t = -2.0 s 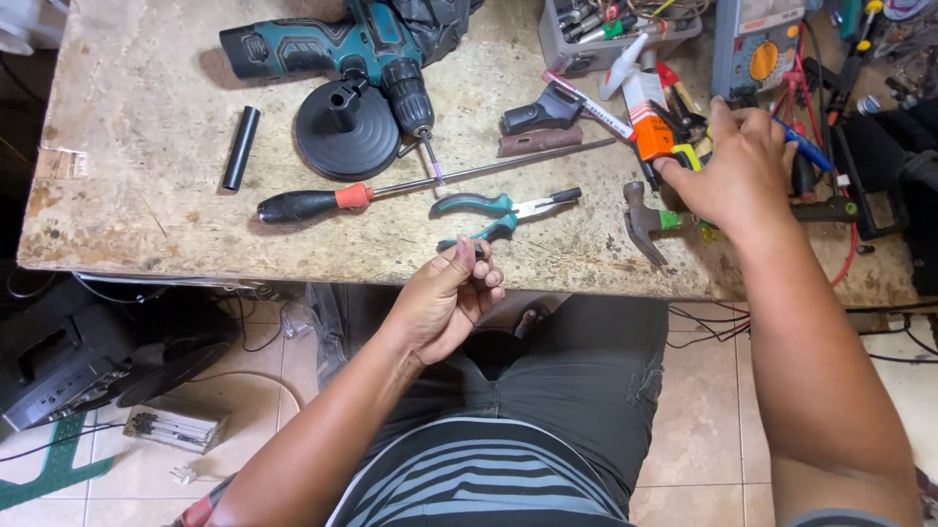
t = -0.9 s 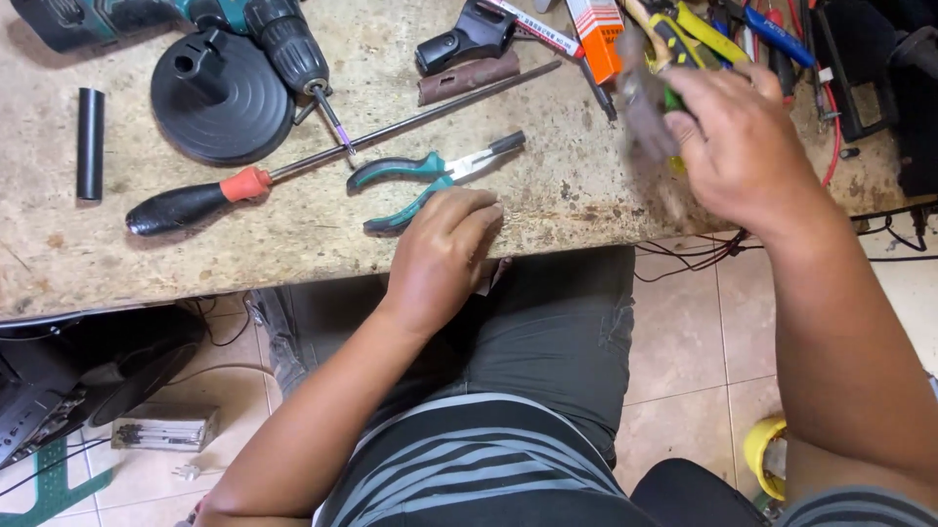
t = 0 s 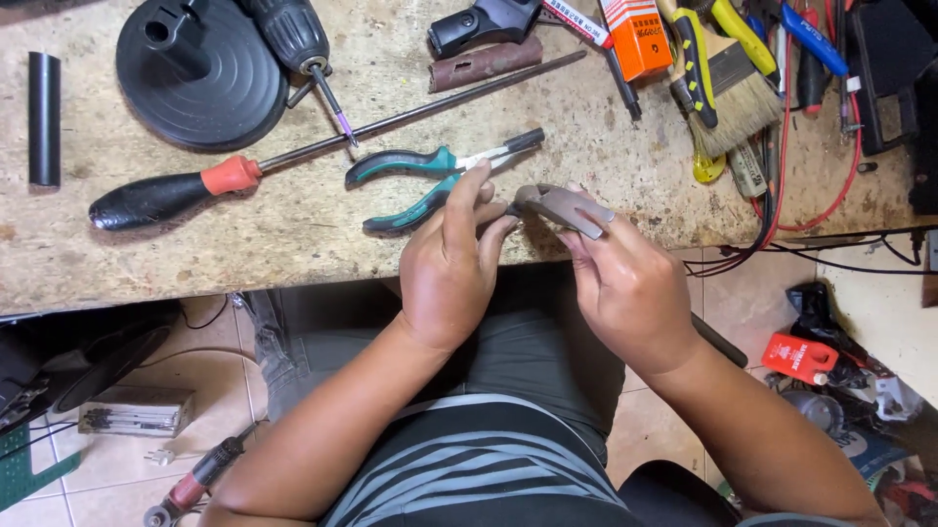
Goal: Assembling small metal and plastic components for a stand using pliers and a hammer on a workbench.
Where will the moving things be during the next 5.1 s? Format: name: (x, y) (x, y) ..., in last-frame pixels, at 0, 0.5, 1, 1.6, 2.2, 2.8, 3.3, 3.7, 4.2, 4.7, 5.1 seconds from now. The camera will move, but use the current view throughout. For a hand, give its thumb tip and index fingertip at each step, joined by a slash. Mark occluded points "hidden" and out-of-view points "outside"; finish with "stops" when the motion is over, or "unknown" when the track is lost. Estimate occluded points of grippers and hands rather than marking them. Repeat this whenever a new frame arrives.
claw hammer with green and black handle: (569, 215) (570, 219) (583, 212) (575, 223) (550, 222) (561, 196) (612, 111) (666, 142) stops
black tube with white logo: (44, 120) (44, 120) (44, 120) (44, 120) (44, 120) (44, 120) (44, 120) (44, 120) (44, 120) (23, 141) (31, 35)
small metal ring insert: (511, 209) (517, 211) (506, 213) (503, 218) hidden hidden hidden hidden outside outside (25, 235)
left hand: (513, 218)/(485, 162) (519, 218)/(506, 161) (501, 224)/(489, 165) (503, 238)/(463, 187) (502, 241)/(453, 197) (509, 232)/(501, 194) (473, 248)/(469, 240) (310, 266)/(311, 254) outside outside outside
right hand: (564, 236)/(570, 224) (558, 239)/(558, 222) (569, 234)/(571, 215) (554, 247)/(563, 234) (566, 251)/(578, 249) (581, 217)/(572, 171) (609, 148)/(619, 102) (433, 250)/(425, 210) (175, 147)/(131, 109) (25, 146)/(2, 130) outside

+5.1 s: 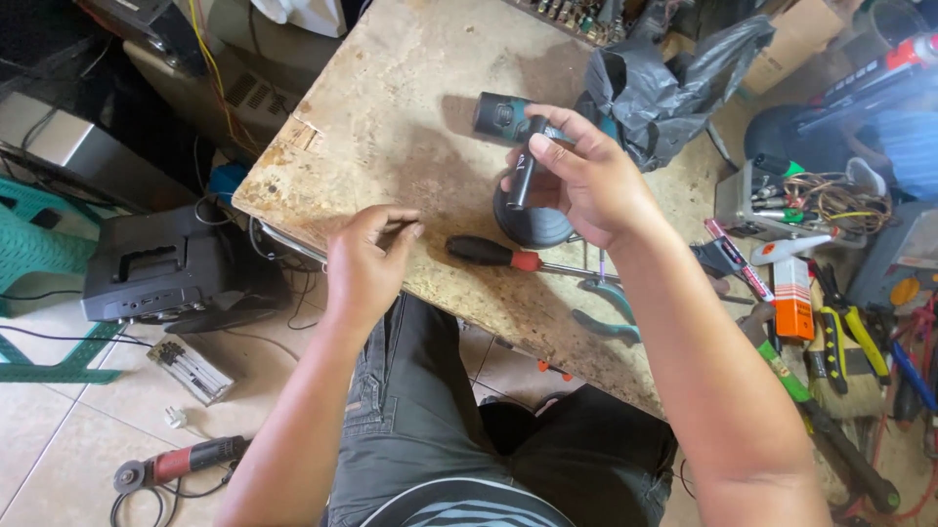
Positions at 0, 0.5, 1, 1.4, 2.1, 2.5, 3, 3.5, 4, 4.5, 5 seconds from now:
black tube with white logo: (526, 164) (570, 224) (586, 281) (587, 284) (591, 307) (595, 319) (591, 355) (618, 362) (817, 370) (680, 295) (648, 235)
small metal ring insert: (467, 243) (505, 246) (534, 274) (575, 305) (588, 321) (573, 318) (560, 348) (582, 352) (586, 355) (595, 342) (595, 318)
left hand: (417, 228)/(418, 218) (501, 249)/(504, 232) (531, 273)/(533, 258) (576, 304)/(572, 289) (590, 319)/(588, 310) (570, 319)/(571, 308) (554, 355)/(551, 339) (577, 357)/(572, 339) (577, 358)/(575, 345) (588, 344)/(586, 332) (590, 322)/(588, 314)
right hand: (536, 140)/(528, 115) (579, 217)/(593, 171) (600, 278)/(623, 241) (618, 271)/(611, 261) (627, 302)/(633, 297) (617, 323)/(634, 313) (612, 365)/(640, 350) (636, 372)/(672, 361) (817, 368)/(868, 355) (695, 308)/(705, 280) (758, 355)/(773, 340)

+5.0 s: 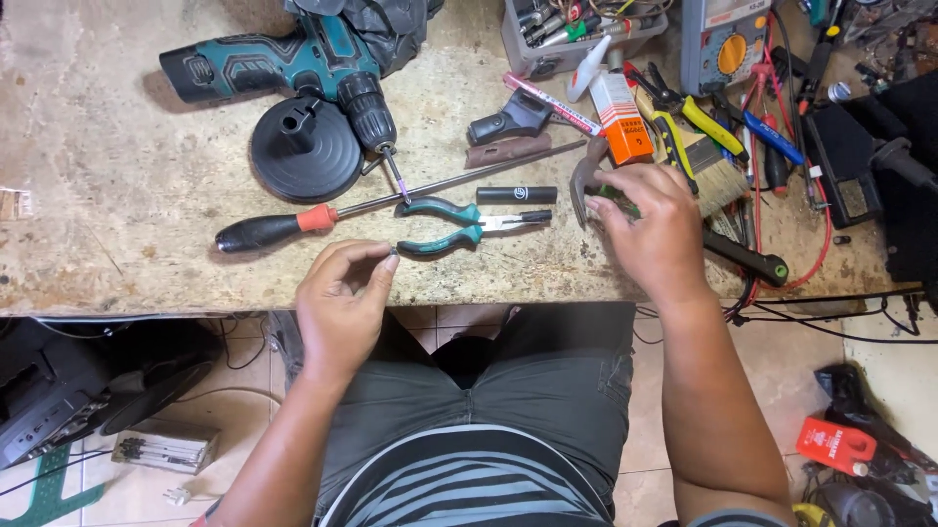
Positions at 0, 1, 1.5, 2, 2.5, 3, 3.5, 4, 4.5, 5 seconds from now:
teal-handled needle-nose pliers: (472, 224) (472, 224) (472, 224) (469, 232) (450, 245) (449, 244) (450, 241) (456, 238) (449, 238) (449, 238)
small metal ring insert: (393, 252) hidden hidden hidden hidden hidden hidden hidden (526, 256) (507, 269)
short black sleeve: (536, 217) (536, 217) (533, 222) (537, 220) (514, 247) (521, 232) (467, 126) stops
thin black rod: hidden hidden hidden hidden hidden hidden hidden (648, 151) (562, 263) (546, 272)
left hand: (392, 258)/(386, 251) (382, 263)/(392, 253) (446, 253)/(450, 243) (430, 255)/(437, 246) (456, 271)/(435, 280) (454, 273)/(428, 278) (466, 275)/(441, 262) (467, 250)/(469, 230) (529, 265)/(520, 241) (511, 277)/(502, 260)
right hand: (591, 201)/(597, 181) (485, 129)/(479, 96) (540, 231)/(545, 216) (548, 223)/(548, 213) (526, 253)/(522, 236) (533, 225)/(527, 213) (618, 185)/(625, 187) (658, 185)/(665, 174) (592, 276)/(592, 263) (583, 280)/(580, 269)

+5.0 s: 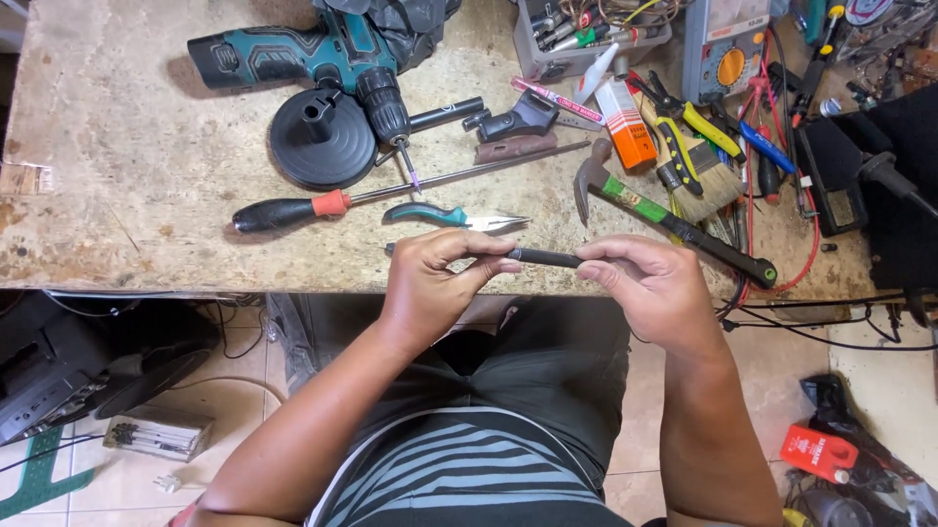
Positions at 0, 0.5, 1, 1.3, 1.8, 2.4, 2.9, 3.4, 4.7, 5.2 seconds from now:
claw hammer with green and black handle: (663, 217) (663, 217) (663, 217) (663, 217) (663, 217) (643, 186) (692, 234) (647, 239) (691, 256) (604, 245)
small metal ring insert: (514, 253) (534, 267) (558, 257) (571, 251) (590, 242) (595, 249) (589, 247) stops
thin black rod: (550, 259) (550, 284) (566, 264) (569, 254) (577, 242) (575, 252) (570, 249) (568, 250) (565, 254) (560, 256)
left hand: (517, 261)/(510, 244) (529, 270)/(533, 258) (576, 259)/(583, 251) (580, 245)/(585, 237) (588, 254)/(587, 220) (592, 261)/(598, 241) (583, 261)/(559, 218) (586, 265)/(569, 220) (582, 262)/(567, 246) (580, 261)/(561, 247)
right hand: (584, 269)/(582, 258) (554, 295)/(547, 282) (550, 270)/(546, 263) (553, 257)/(554, 259) (632, 229)/(628, 211) (641, 205)/(641, 184) (691, 295)/(692, 264) (669, 296)/(655, 279) (718, 311)/(728, 285) (657, 297)/(651, 273)

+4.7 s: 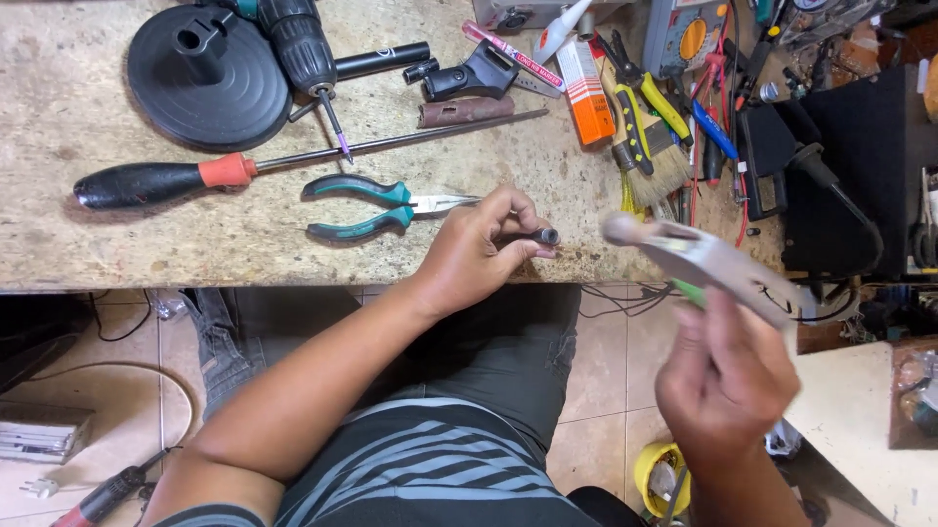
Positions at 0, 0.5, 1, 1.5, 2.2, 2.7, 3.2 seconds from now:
claw hammer with green and black handle: (696, 271) (606, 252) (639, 250) (759, 226) (651, 232) (663, 263) (673, 212)
small metal ring insert: (548, 236) (549, 236) (549, 237) (555, 222) (547, 229) (548, 228) (528, 204)
left hand: (542, 247)/(527, 230) (540, 247)/(522, 232) (538, 246)/(521, 231) (545, 239)/(554, 218) (540, 234)/(554, 222) (543, 231)/(558, 223) (518, 218)/(548, 213)
right hand: (683, 307)/(701, 285) (624, 292)/(621, 266) (630, 293)/(626, 262) (729, 269)/(773, 238) (641, 273)/(638, 234) (635, 287)/(624, 265) (658, 231)/(672, 184)

